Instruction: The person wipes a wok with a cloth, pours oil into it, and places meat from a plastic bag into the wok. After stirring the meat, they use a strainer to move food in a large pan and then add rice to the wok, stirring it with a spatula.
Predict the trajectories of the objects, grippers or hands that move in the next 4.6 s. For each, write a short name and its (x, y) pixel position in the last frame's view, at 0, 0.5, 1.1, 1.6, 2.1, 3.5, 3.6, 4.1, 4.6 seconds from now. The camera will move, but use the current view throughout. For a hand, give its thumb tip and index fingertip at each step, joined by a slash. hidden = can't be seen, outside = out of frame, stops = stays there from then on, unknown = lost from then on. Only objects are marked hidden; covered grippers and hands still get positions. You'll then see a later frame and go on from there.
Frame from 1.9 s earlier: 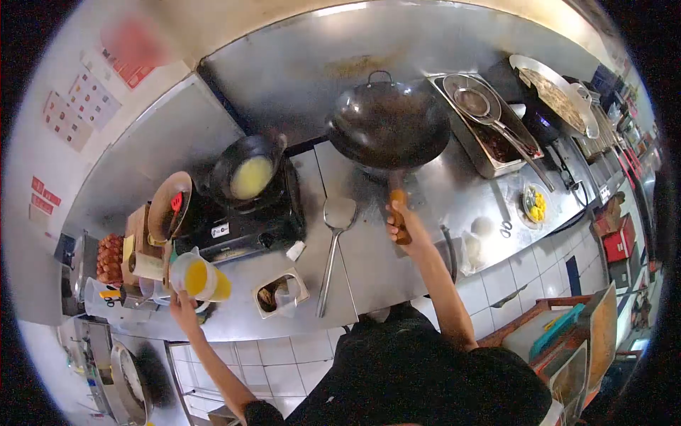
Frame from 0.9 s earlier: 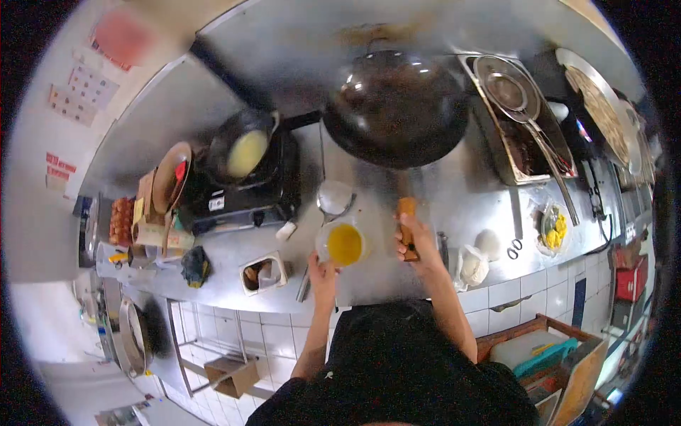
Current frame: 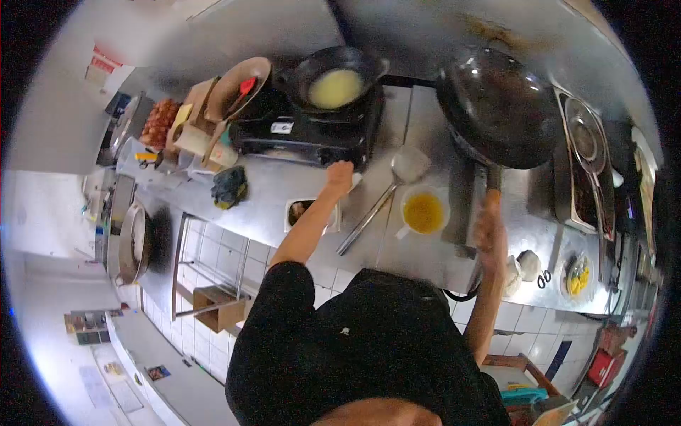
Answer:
large black wok with wooden handle: (498, 109) (524, 113) stops
small folded white cloth: (354, 180) (487, 106) (495, 121) (504, 106) (509, 134) (508, 116) (511, 106) (502, 142) (470, 81)
left hand: (345, 175)/(346, 173) (482, 101)/(481, 94) (495, 113)/(495, 112) (502, 98)/(501, 97) (511, 129)/(510, 127) (511, 109)/(510, 107) (512, 99)/(511, 97) (507, 135)/(509, 133) (465, 75)/(464, 68)

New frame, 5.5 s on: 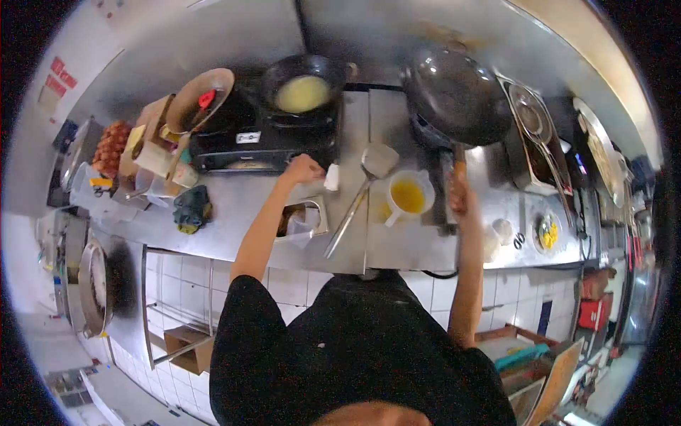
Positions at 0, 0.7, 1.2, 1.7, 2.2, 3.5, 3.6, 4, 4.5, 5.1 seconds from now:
large black wok with wooden handle: (458, 98) (465, 99) (474, 100) (479, 102) (477, 102) (479, 104) (478, 103) (476, 102) (466, 96) (479, 106)
clear plastic jug of oil: (409, 195) (409, 194) (416, 121) (436, 82) (444, 75) (444, 77) (444, 76) (457, 66) (413, 136) (403, 211)
left hand: (319, 174)/(318, 170) (402, 206)/(400, 218) (406, 103)/(392, 127) (447, 48)/(429, 59) (466, 45)/(448, 51) (467, 48)/(452, 54) (467, 47)/(451, 55) (462, 37)/(452, 53) (406, 134)/(405, 160) (395, 223)/(397, 241)
right hand: (464, 176)/(453, 177) (464, 171)/(452, 177) (469, 173)/(461, 182) (472, 174)/(464, 180) (469, 175)/(461, 181) (474, 173)/(464, 182) (473, 173)/(462, 182) (464, 168)/(462, 177) (466, 180)/(468, 180) (504, 182)/(506, 182)

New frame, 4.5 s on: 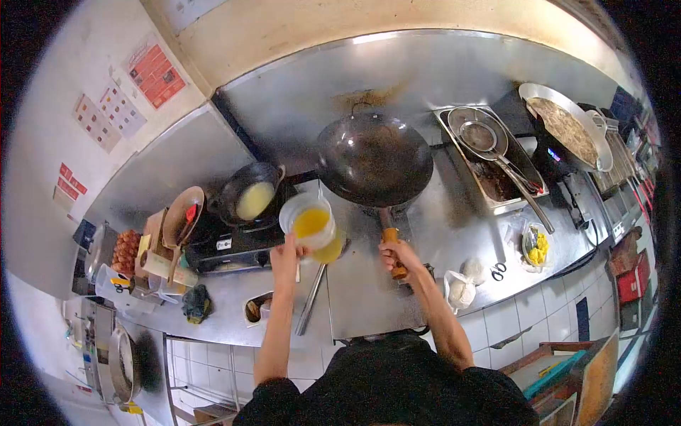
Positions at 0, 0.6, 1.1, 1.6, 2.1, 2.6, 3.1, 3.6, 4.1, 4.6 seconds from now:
large black wok with wooden handle: (375, 160) (387, 165) (388, 153) (362, 163) (385, 158) (374, 161) stops
clear plastic jug of oil: (313, 226) (339, 287) (345, 290) stops
left hand: (292, 232)/(298, 252) (323, 301)/(331, 315) (333, 304)/(338, 318) (325, 310)/(329, 312) (310, 336)/(316, 338) (313, 349)/(321, 360) (312, 382)/(320, 392) (259, 313)/(253, 316) (227, 320)/(225, 316) (238, 331)/(240, 325)
right hand: (382, 245)/(386, 245) (408, 238)/(414, 236) (390, 253)/(394, 249) (401, 241)/(400, 241) (414, 221)/(420, 224) (387, 247)/(392, 246) (381, 239)/(378, 246) (337, 293)/(338, 290) (268, 288)/(274, 288) (242, 321)/(251, 308)

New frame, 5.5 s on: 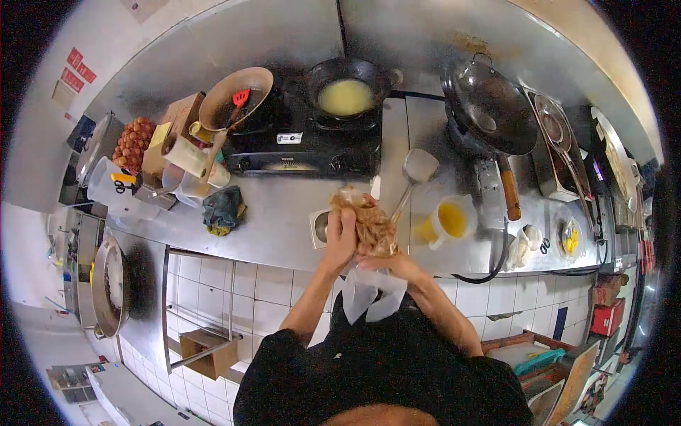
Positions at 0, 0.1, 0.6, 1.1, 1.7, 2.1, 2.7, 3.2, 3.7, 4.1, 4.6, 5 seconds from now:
clear plastic bag of meat: (370, 240) (374, 240) (377, 214) (416, 205) (542, 209) (574, 160) (522, 102) (515, 97) stops
left hand: (355, 211)/(365, 202) (349, 205)/(364, 201) (395, 236)/(381, 204) (413, 235)/(414, 197) (505, 245)/(508, 210) (431, 235)/(427, 225) (376, 335)/(373, 338) (370, 320)/(367, 323) stops
right hand: (360, 265)/(355, 242) (362, 270)/(355, 246) (378, 246)/(385, 199) (386, 233)/(393, 194) (529, 212)/(531, 200) (579, 154)/(569, 154) (525, 96)/(525, 102) (518, 90)/(520, 94) (523, 92)/(526, 98) (521, 93)/(524, 98) (523, 96)/(523, 97) (519, 99)/(524, 98)

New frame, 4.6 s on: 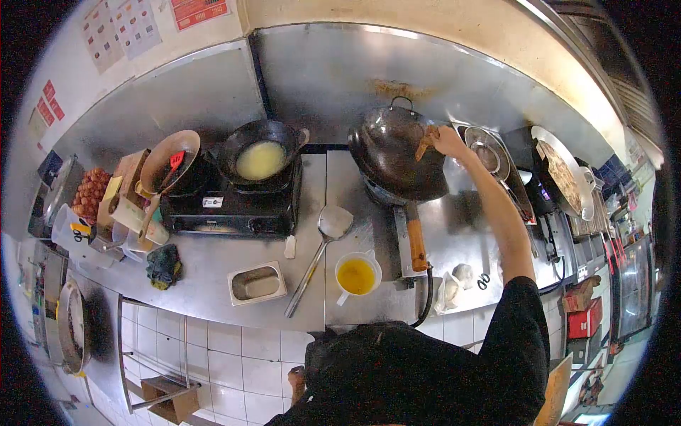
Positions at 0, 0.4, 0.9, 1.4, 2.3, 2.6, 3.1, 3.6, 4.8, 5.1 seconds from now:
large black wok with wooden handle: (400, 153) (400, 153) (400, 153) (400, 153) (400, 153) (400, 153) (400, 153) (400, 153) (458, 201) (485, 343)
clear plastic bag of meat: (429, 141) (429, 141) (432, 141) (439, 133) (311, 230) (259, 275) (259, 283) stops
long metal spatula: (323, 243) (323, 243) (323, 243) (323, 243) (323, 243) (323, 243) (323, 243) (323, 243) (310, 274) (318, 261)
left hand: (303, 367)/(300, 368) (301, 365)/(300, 367) (303, 365)/(301, 366) (305, 363)/(302, 364) (250, 340)/(256, 337) (247, 301)/(228, 289) (242, 294)/(241, 285) (237, 298)/(237, 294) (291, 336)/(286, 317) (259, 345)/(260, 320)
right hand: (431, 136)/(434, 137) (428, 141)/(436, 138) (425, 148)/(433, 141) (427, 129)/(434, 133) (328, 200)/(312, 201) (270, 260)/(264, 255) (271, 282)/(272, 273) (279, 283)/(281, 279) (390, 334)/(394, 336) (335, 418)/(335, 419)

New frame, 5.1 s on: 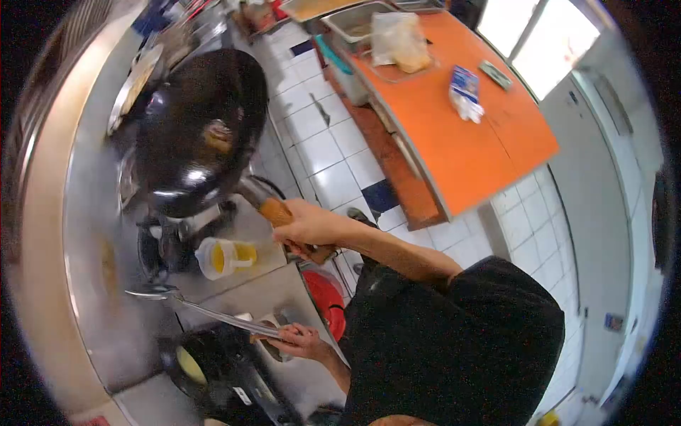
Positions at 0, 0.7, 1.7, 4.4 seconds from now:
large black wok with wooden handle: (200, 131) (479, 156) (444, 147) (457, 144)
long metal spatula: (186, 304) (444, 172) (445, 183) (476, 176)
left hand: (283, 331)/(261, 336) (458, 246)/(442, 238) (488, 222)/(483, 199) (514, 211)/(505, 200)
right hand: (279, 242)/(288, 238) (484, 262)/(487, 258) (506, 229)/(497, 223) (535, 206)/(529, 207)

